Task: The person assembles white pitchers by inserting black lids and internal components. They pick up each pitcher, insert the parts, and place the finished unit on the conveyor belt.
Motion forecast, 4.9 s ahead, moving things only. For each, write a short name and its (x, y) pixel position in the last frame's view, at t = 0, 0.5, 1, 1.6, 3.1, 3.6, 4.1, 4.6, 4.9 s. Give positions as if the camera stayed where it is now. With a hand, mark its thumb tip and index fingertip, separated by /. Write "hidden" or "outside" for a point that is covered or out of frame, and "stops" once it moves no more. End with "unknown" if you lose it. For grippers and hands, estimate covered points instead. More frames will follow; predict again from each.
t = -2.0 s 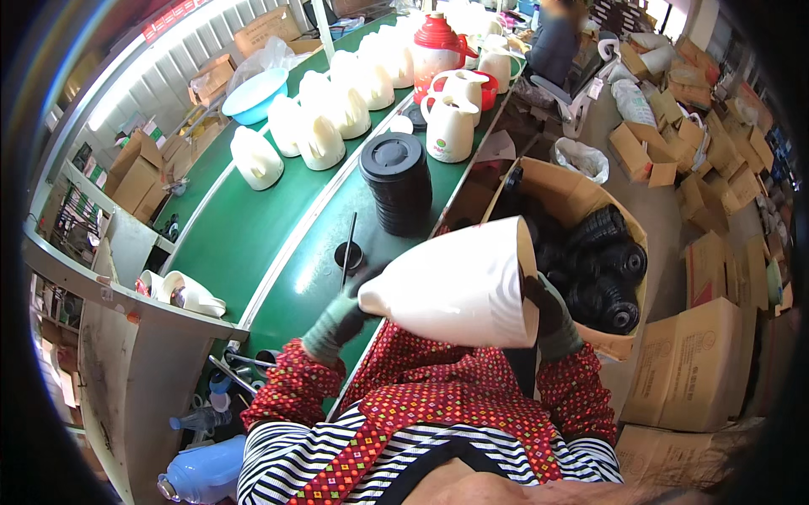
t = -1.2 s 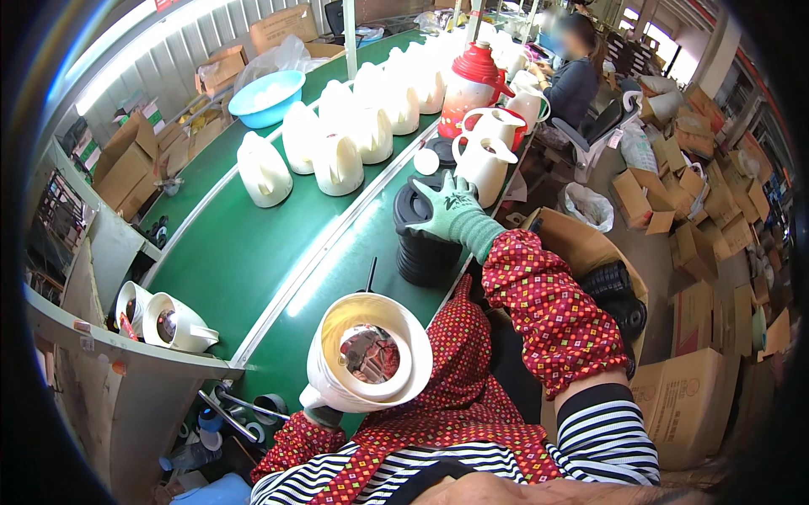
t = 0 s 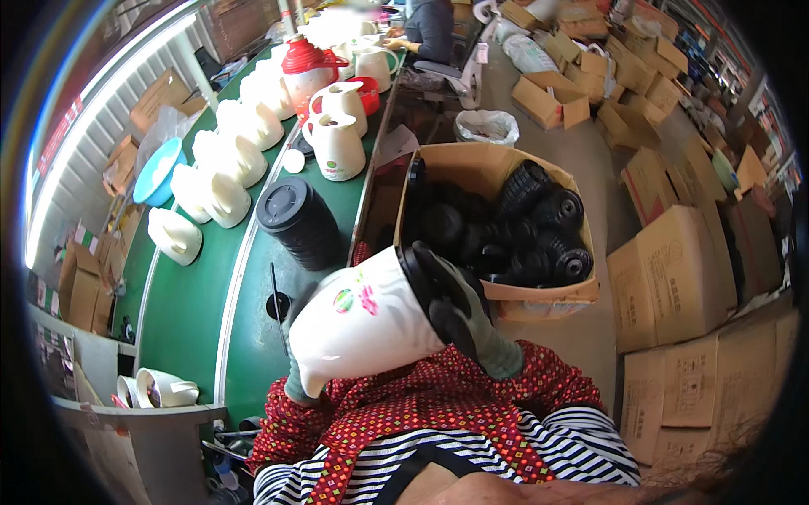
white pitcher: (363, 318) (366, 329) (369, 333) (366, 340) (358, 323) (367, 329) (361, 309) (393, 310) (409, 313)
black round base lid: (427, 293) (437, 312) (440, 319) (442, 331) hidden hidden hidden (460, 287) (424, 258)
left hand: (330, 316)/(320, 287) (333, 317)/(311, 278) (334, 320)/(310, 273) (324, 317)/(312, 282) (342, 331)/(329, 270) (364, 366)/(366, 326) (365, 341)/(316, 295) (354, 345)/(336, 306) (350, 354)/(326, 316)
right hand: (430, 301)/(417, 254) (430, 323)/(426, 251) (435, 339)/(438, 267) (432, 346)/(431, 271) (397, 362)/(360, 311) (390, 358)/(373, 334) (423, 306)/(411, 295) (439, 302)/(446, 273) (425, 267)/(440, 261)

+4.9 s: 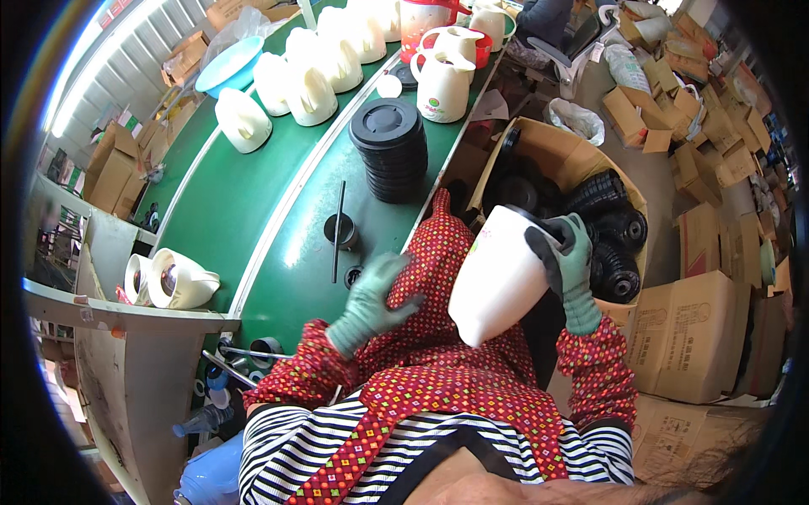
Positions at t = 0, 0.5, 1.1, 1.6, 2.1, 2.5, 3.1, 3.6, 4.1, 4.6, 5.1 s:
white pitcher: (501, 275) (497, 299) (528, 260) (528, 260) (528, 260) (528, 260) (500, 280) (451, 253) (280, 166) (280, 129) (282, 125)
black round base lid: (533, 225) (504, 250) (545, 224) (530, 236) (515, 247) (503, 231) (514, 239) hidden hidden hidden hidden
metal T-handle socket wrench: (339, 230) (351, 245) (530, 204) (521, 220) (512, 234) (509, 222) (371, 231) (365, 225) stops
left hand: (411, 298)/(400, 250) (345, 254)/(341, 231) (514, 198)/(527, 175) (584, 243)/(580, 218) (487, 211)/(498, 206) (500, 209)/(513, 206) (353, 246)/(346, 244) (392, 334)/(393, 272) (271, 195)/(272, 193) (277, 147)/(254, 146) (201, 273)/(179, 275)
right hand: (529, 234)/(542, 233) (515, 266)/(511, 255) (514, 198)/(511, 195) (507, 227)/(501, 216) (533, 259)/(537, 210) (520, 235)/(533, 215) (514, 290)/(524, 245) (501, 206)/(469, 207) (409, 250)/(403, 236) (408, 262)/(398, 247) (402, 258)/(393, 249)

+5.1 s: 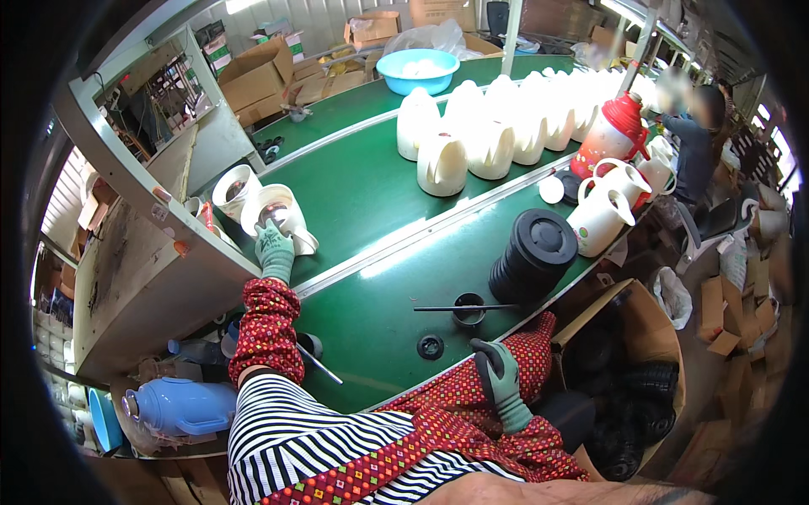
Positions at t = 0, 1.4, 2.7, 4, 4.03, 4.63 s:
white pitcher: (278, 220) (456, 373) (519, 385) (536, 393) (531, 391) (525, 397)
black round base lid: (545, 237) (533, 295) (565, 401) (561, 422) (563, 421) (567, 423)
left hand: (293, 232)/(272, 219) (461, 350)/(480, 335) (495, 371)/(512, 349) (498, 369)/(517, 339) (494, 371)/(510, 341) (506, 385)/(519, 366)
right hand: (482, 356)/(479, 343) (519, 310)/(522, 271) (559, 421)/(597, 372) (571, 433)/(602, 393) (568, 437)/(609, 395) (519, 469)/(586, 405)

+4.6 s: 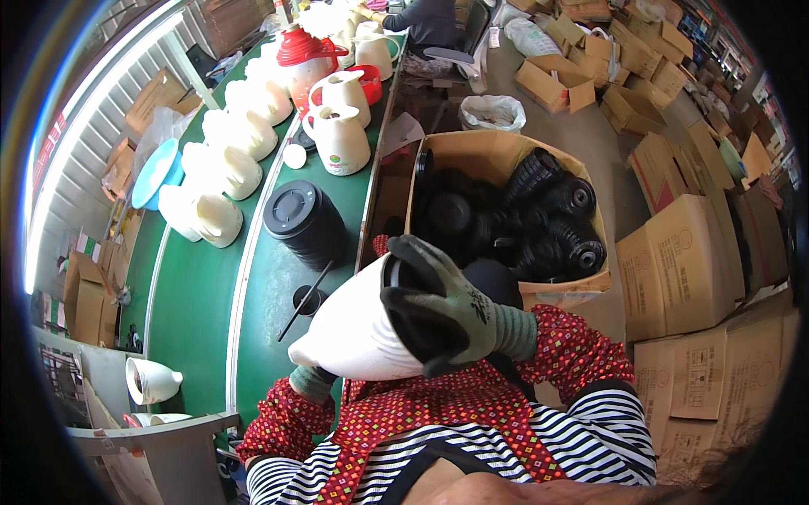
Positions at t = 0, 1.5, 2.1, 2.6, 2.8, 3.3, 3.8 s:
metal T-handle socket wrench: (307, 300) (307, 300) (307, 300) (329, 308) (361, 263) (399, 264) (442, 264)
white pitcher: (360, 324) (397, 313) (454, 289) (430, 335) (430, 312) (438, 311) (445, 310)
black round base lid: (417, 306) hidden (511, 264) (423, 290) (426, 275) (435, 288) (444, 300)
left hand: (363, 325)/(363, 302) (400, 363)/(402, 315) (377, 366)/(361, 320) (321, 330)/(316, 303) (342, 292)/(343, 260) (456, 240)/(475, 214) (418, 253)/(422, 232)
right hand: (422, 376)/(386, 286) (428, 355)/(402, 321) (501, 246)/(499, 251) (434, 290)/(427, 275) (436, 275)/(417, 242) (418, 241)/(413, 243) (455, 258)/(446, 244)

